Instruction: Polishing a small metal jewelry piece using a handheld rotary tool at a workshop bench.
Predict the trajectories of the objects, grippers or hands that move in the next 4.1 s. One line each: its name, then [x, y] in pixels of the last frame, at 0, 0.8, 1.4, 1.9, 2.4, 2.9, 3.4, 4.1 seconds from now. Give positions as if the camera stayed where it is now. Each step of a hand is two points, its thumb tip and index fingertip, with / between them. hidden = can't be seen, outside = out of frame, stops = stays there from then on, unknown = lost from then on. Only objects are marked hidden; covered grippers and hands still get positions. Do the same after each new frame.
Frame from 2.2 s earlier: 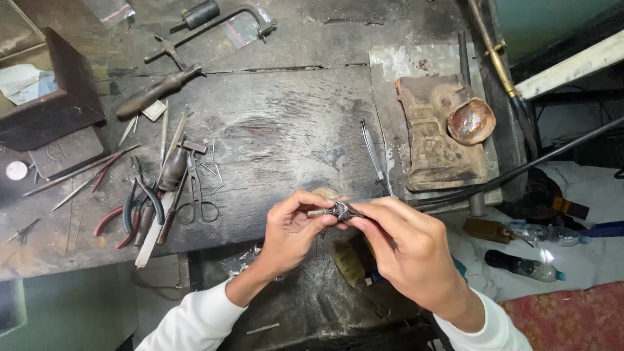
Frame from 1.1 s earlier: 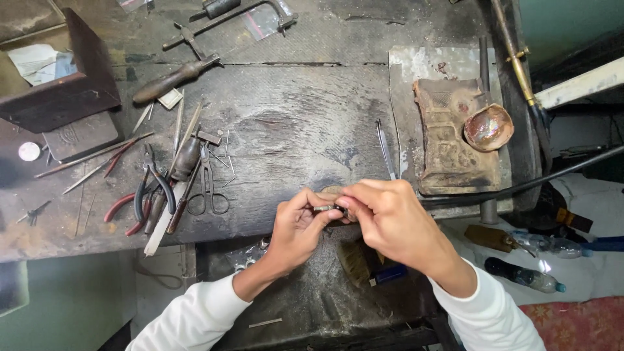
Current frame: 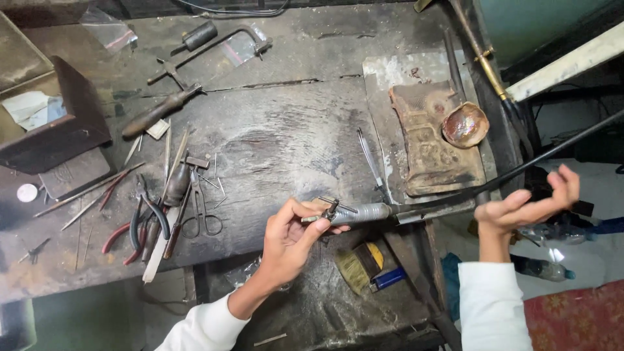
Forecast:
rotary tool handpiece: [359, 213] [308, 220] [318, 221] [315, 225] [308, 230] [316, 235] [348, 191] [355, 183]
T-shaped chuck key: [334, 207] [326, 212] [319, 217] [317, 214] hidden hidden hidden hidden
jeweler's saw: [185, 88] [185, 88] [185, 88] [185, 88] [185, 88] [185, 88] [185, 88] [172, 80]
left hand: [323, 224]/[316, 225] [320, 222]/[310, 226] [316, 227]/[312, 225] [321, 229]/[316, 224] [319, 229]/[313, 227] [305, 235]/[300, 231] [178, 178]/[173, 181] [159, 130]/[145, 118]
right hand: [528, 194]/[546, 178] [323, 224]/[315, 211] [332, 215]/[327, 202] [324, 225]/[326, 215] [319, 241]/[320, 220] [327, 244]/[323, 228] [339, 191]/[336, 171] [338, 180]/[338, 158]

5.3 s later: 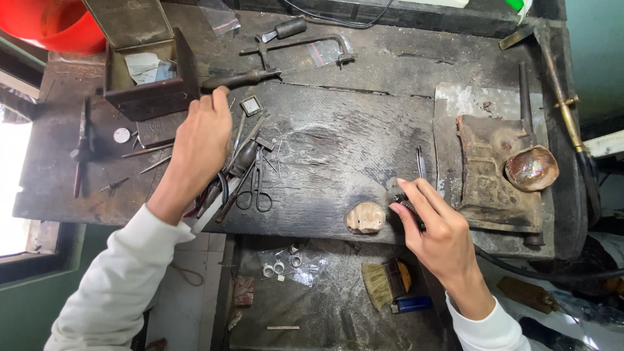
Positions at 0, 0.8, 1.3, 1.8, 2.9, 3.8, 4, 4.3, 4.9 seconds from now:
rotary tool handpiece: [408, 208] [389, 231] [398, 232] [392, 234] [392, 231] [394, 232] [396, 235] [404, 239] [409, 234]
T-shaped chuck key: hidden [376, 222] [384, 215] [379, 215] [379, 213] [380, 216] [381, 216] [391, 219] [394, 216]
dark cylindrical sanding drum: [290, 27] [290, 27] [290, 27] [290, 27] [290, 27] [290, 27] [290, 27] [290, 27] [222, 83]
small hammer: [244, 178] [244, 178] [244, 178] [258, 162] [273, 142] [252, 150] stops
flat metal file: [214, 207] [214, 207] [214, 207] [235, 173] [243, 156] [237, 173] stops
tool with bulbous wooden handle: [243, 158] [243, 158] [243, 158] [258, 139] [262, 135] [245, 129] stops
dark-handled pliers: [222, 185] [222, 185] [222, 185] [222, 185] [214, 168] stops
left hand: [212, 121]/[222, 98] [344, 229]/[343, 217] [232, 219]/[226, 226] [227, 205]/[222, 210] [266, 174]/[273, 177] [250, 172]/[260, 181] [270, 58]/[260, 61] [264, 17]/outside [217, 95]/[211, 103]
right hand: [394, 205]/[398, 183] [370, 233]/[376, 205] [376, 234]/[393, 202] [368, 237]/[387, 202] [368, 235]/[386, 201] [371, 237]/[389, 202] [371, 237]/[387, 202] [379, 241]/[398, 206] [383, 235]/[404, 202]

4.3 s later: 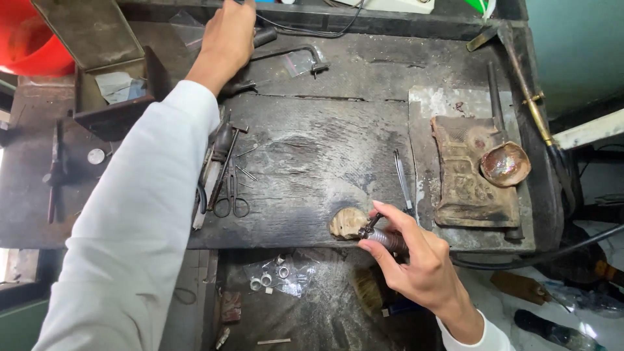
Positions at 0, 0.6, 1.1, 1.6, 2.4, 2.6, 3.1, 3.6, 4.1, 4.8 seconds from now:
rotary tool handpiece: [387, 240] [392, 234] [394, 246] [389, 233] [353, 216] stops
T-shaped chuck key: [373, 220] [376, 218] [378, 232] [372, 221] [367, 212] [363, 211] [369, 203] [368, 206] [368, 212] [367, 212]
dark cylindrical sanding drum: [263, 37] [195, 98] [174, 169] [178, 174] stops
left hand: [239, 30]/[245, 12] [194, 109]/[188, 117] [176, 181]/[168, 179] [330, 218]/[332, 216] [337, 213]/[331, 217] [338, 215]/[330, 218] [341, 215]/[338, 214] [337, 211]/[336, 209] [339, 216]/[340, 209] [351, 225]/[352, 205]
right hand: [363, 243]/[379, 208] [367, 238]/[385, 203] [370, 251]/[384, 221] [365, 240]/[383, 204] [393, 237]/[363, 206] [382, 226]/[369, 215] [387, 228]/[365, 202] [388, 221]/[367, 200] [386, 228]/[367, 210] [388, 227]/[350, 205]

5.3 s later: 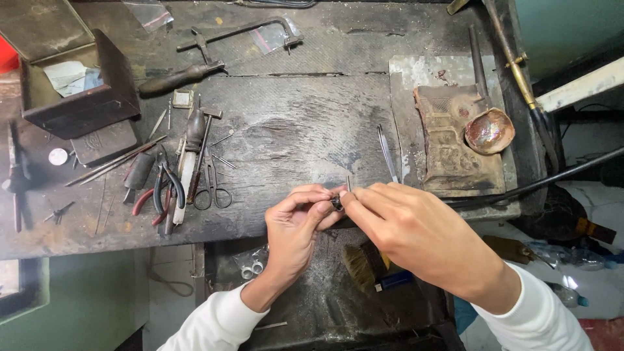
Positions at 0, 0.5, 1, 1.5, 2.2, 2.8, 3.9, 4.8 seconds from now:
left hand: [325, 205]/[326, 200] [318, 198]/[316, 198] [310, 201]/[307, 201] [305, 199]/[305, 199] [317, 201]/[315, 201] [319, 200]/[324, 195] [328, 206]/[326, 204] [328, 207]/[330, 190]
right hand: [363, 219]/[346, 200] [361, 217]/[342, 201] [361, 204]/[344, 195] [360, 202]/[344, 194] [360, 205]/[342, 192] [361, 211]/[325, 183] [369, 208]/[347, 193] [366, 212]/[350, 198]

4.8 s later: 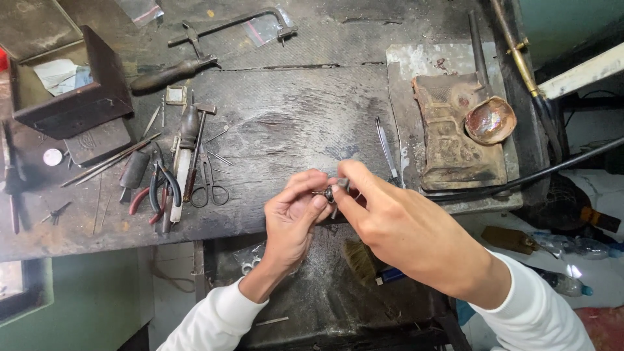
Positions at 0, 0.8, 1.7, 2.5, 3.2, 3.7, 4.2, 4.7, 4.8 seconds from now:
rotary tool handpiece: [329, 196] [330, 198] [331, 201] [332, 196] [392, 216] [531, 295] [528, 277] [494, 282] [497, 281]
T-shaped chuck key: [342, 191] hidden hidden hidden [413, 213] [527, 292] [555, 284] [546, 288] [567, 298]
left hand: [323, 200]/[325, 183] [325, 201]/[328, 191] [329, 208]/[319, 204] [335, 212]/[322, 190] [389, 232]/[389, 216] [527, 307]/[499, 282] [515, 288]/[519, 271] [518, 296]/[500, 280] [529, 298]/[507, 283]
right hand: [361, 205]/[344, 192] [350, 205]/[343, 192] [356, 207]/[356, 207] [343, 197]/[353, 201] [427, 204]/[426, 214] [539, 299]/[543, 279] [534, 272]/[538, 275] [539, 276]/[537, 269] [551, 292]/[536, 275]

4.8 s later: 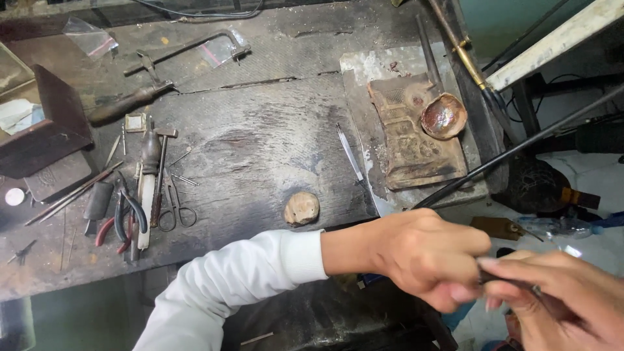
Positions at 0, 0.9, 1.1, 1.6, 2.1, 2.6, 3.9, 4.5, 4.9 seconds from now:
rotary tool handpiece: [442, 272] [449, 259] [418, 214] [397, 210] [404, 219] [429, 206] [317, 222] [329, 231] [382, 234]
T-shaped chuck key: [507, 282] [553, 259] [472, 221] [427, 219] [427, 228] [450, 210] [323, 148] [313, 140] [313, 140]
left hand: [470, 287]/[457, 273] [457, 287]/[446, 251] [409, 223]/[401, 203] [381, 210]/[389, 195] [403, 228]/[400, 211] [423, 203]/[419, 207] [277, 219]/[281, 227] [285, 224]/[292, 228] [306, 233]/[311, 238]
right hand: [492, 278]/[480, 263] [532, 240]/[520, 234] [470, 216]/[464, 201] [436, 219]/[434, 205] [442, 223]/[440, 214] [461, 188]/[451, 199] [333, 158]/[327, 134] [360, 283]/[336, 281] [385, 241]/[398, 222]

